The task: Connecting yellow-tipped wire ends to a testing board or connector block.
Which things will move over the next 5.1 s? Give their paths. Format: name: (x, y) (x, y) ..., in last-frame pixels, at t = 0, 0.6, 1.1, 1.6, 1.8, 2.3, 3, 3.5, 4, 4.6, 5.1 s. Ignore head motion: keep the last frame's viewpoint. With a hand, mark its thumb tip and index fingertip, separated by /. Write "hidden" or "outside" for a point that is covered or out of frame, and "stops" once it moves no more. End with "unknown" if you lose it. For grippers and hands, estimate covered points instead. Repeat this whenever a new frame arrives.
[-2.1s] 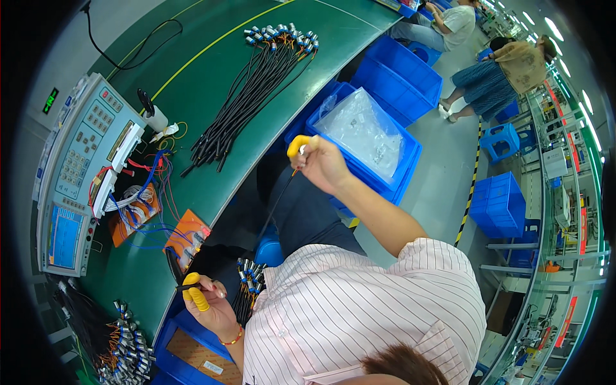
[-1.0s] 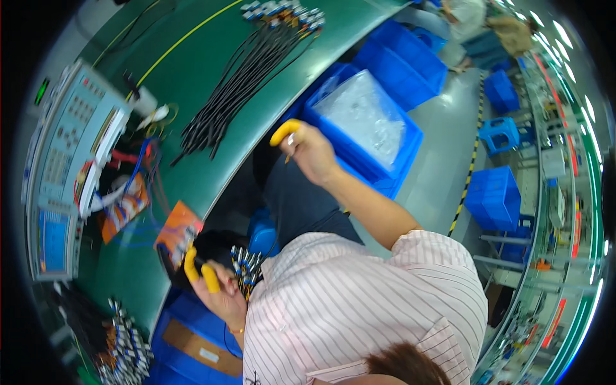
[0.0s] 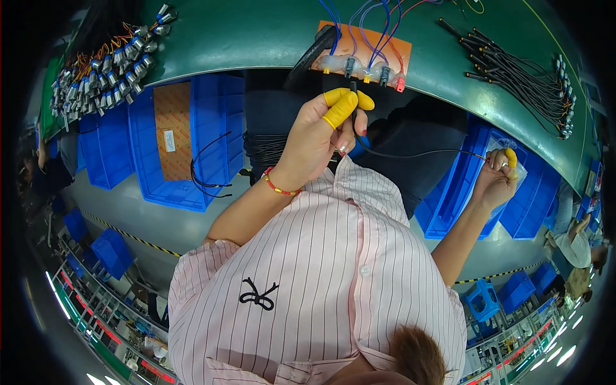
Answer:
black cable with metal connector: (409, 157) (411, 162) (411, 170) (413, 158) (411, 155) (441, 153) (494, 105) stops
black cable with metal connector: hidden hidden hidden hidden hidden hidden hidden hidden (294, 160) (430, 134) (405, 170)
left hand: (346, 99)/(368, 102) (357, 99)/(373, 105) (350, 94)/(371, 98) (360, 78)/(380, 96) (359, 82)/(374, 97) (420, 105)/(433, 107) (335, 131)/(345, 122) (314, 151)/(311, 136) (346, 151)/(351, 163) (345, 106)/(361, 95) (350, 102)/(370, 102)
right hand: (510, 169)/(508, 147) (511, 170)/(508, 150) (511, 170)/(507, 151) (510, 180)/(507, 168) (511, 182)/(508, 171) (548, 201)/(552, 185) (578, 139)/(575, 127) (518, 112)/(518, 95) (400, 135)/(388, 122) (515, 201)/(514, 195) (505, 179)/(502, 165)

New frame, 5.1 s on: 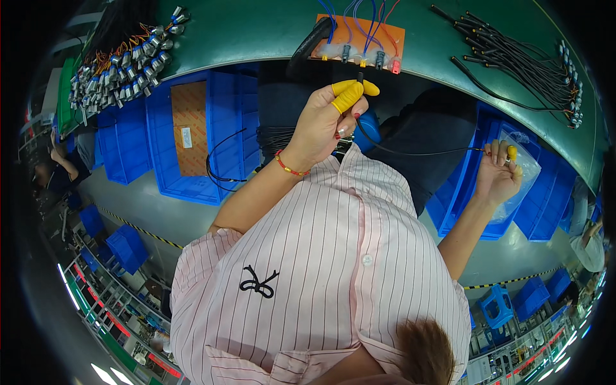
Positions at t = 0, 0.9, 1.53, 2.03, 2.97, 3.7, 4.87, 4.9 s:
black cable with metal connector: (409, 154) (411, 163) (438, 190) (521, 102) (513, 84) hidden hidden hidden
black cable with metal connector: hidden hidden hidden hidden hidden (350, 130) (423, 146) (422, 146)
left hand: (351, 88)/(371, 88) (351, 74)/(373, 78) (377, 123)/(382, 141) (455, 24)/(468, 28) (322, 130)/(325, 120) (371, 132)/(379, 133) (349, 86)/(370, 89) (349, 85)/(369, 88)
right hand: (515, 166)/(511, 152) (518, 159)/(513, 134) (533, 184)/(530, 180) (590, 180)/(594, 162) (579, 88)/(580, 76) (504, 124)/(486, 113) (526, 178)/(528, 160) (527, 176)/(528, 157)

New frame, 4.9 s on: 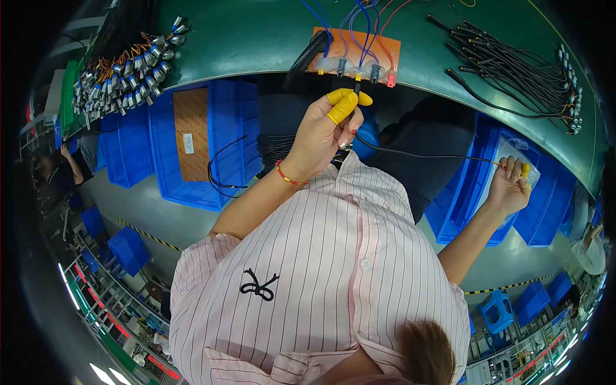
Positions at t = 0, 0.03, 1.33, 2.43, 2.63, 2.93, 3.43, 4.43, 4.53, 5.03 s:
black cable with metal connector: (419, 156) (418, 156) (421, 160) (493, 83) (492, 81) (498, 82) hidden hidden hidden hidden
black cable with metal connector: hidden hidden hidden hidden hidden hidden (273, 148) (421, 151) (419, 151) (410, 159)
left hand: (346, 98)/(366, 101) (345, 97)/(366, 100) (350, 76)/(376, 91) (445, 88)/(446, 55) (352, 118)/(362, 109) (311, 134)/(313, 123) (314, 142)/(316, 135) (345, 98)/(369, 94) (349, 99)/(370, 96) (344, 94)/(363, 99)
right hand: (524, 186)/(525, 168) (524, 184)/(526, 165) (527, 189)/(530, 173) (594, 142)/(593, 122) (587, 125)/(584, 107) (583, 102)/(581, 95) (392, 140)/(391, 119) (526, 187)/(523, 179) (524, 181)/(521, 174) (521, 175)/(519, 152)

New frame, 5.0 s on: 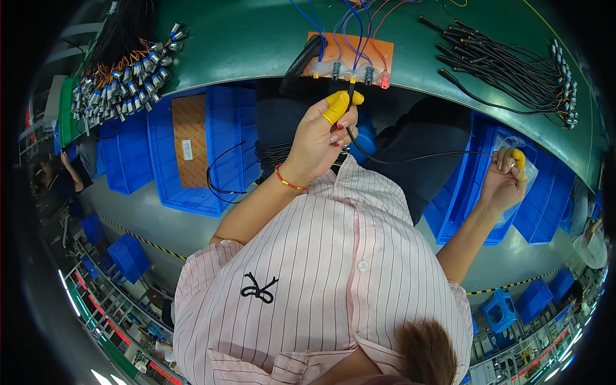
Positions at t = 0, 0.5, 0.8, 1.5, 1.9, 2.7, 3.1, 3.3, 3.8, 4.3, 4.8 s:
black cable with metal connector: (406, 160) (406, 174) (401, 165) (423, 161) (496, 139) hidden hidden hidden hidden hidden hidden
black cable with metal connector: hidden hidden hidden hidden hidden hidden hidden (283, 160) (418, 124) (416, 168) (410, 179)
left hand: (339, 97)/(359, 102) (338, 94)/(353, 100) (342, 89)/(359, 95) (348, 97)/(362, 108) (443, 64)/(453, 71) (306, 136)/(310, 128) (311, 142)/(311, 132) (340, 152)/(339, 145) (332, 121)/(339, 110) (344, 101)/(367, 98) (343, 98)/(361, 100)
right hand: (518, 172)/(515, 150) (517, 166)/(510, 140) (515, 162)/(509, 135) (529, 187)/(530, 177) (582, 205)/(589, 183) unknown

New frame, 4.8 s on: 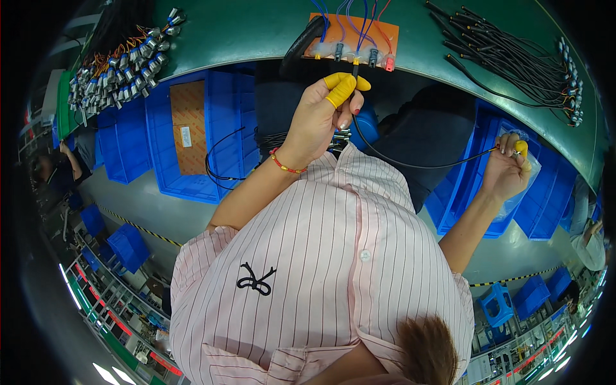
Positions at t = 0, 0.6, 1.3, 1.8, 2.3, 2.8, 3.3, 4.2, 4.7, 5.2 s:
black cable with metal connector: (414, 167) (415, 167) (407, 151) (404, 160) (405, 155) (429, 184) (506, 91) hidden hidden hidden
black cable with metal connector: hidden hidden hidden hidden hidden hidden hidden hidden (282, 144) (430, 131)
left hand: (346, 81)/(365, 84) (342, 81)/(368, 83) (350, 82)/(362, 78) (346, 77)/(361, 73) (349, 67)/(368, 76) (365, 114)/(375, 132) (474, 50)/(466, 12) (302, 131)/(303, 124) (320, 127)/(326, 116) (332, 102)/(345, 89)
right hand: (523, 161)/(518, 146) (523, 161)/(520, 135) (518, 155)/(513, 127) (516, 153)/(509, 124) (520, 156)/(514, 144) (539, 179)/(538, 165) (594, 157)/(596, 137) (576, 83)/(577, 75) (371, 131)/(367, 115) (545, 172)/(540, 154)

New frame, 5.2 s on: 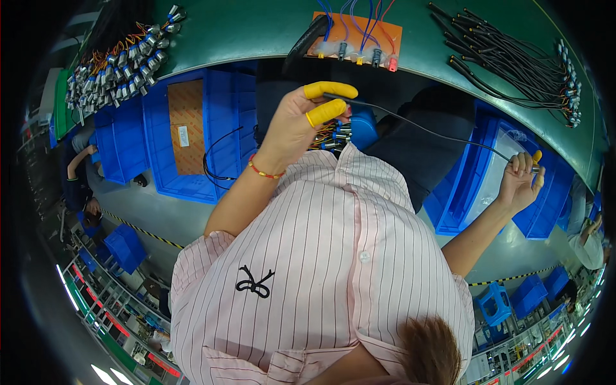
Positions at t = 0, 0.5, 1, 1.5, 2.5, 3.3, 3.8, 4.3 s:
black cable with metal connector: (431, 132) (414, 146) (409, 150) (412, 158) (420, 156) (501, 94) (496, 94) (504, 93)
left hand: (335, 101)/(348, 88) (340, 88)/(368, 85) (341, 81)/(362, 82) (348, 77)/(368, 79) (356, 68)/(372, 82) (455, 56)/(463, 56) (310, 124)/(313, 116) (320, 128)/(321, 121)
right hand: (544, 173)/(539, 155) (524, 165)/(521, 162) (526, 157)/(520, 142) (531, 160)/(528, 135) (535, 175)/(534, 159) (595, 163)/(595, 148) (588, 118)/(583, 105) (501, 113)/(504, 92)

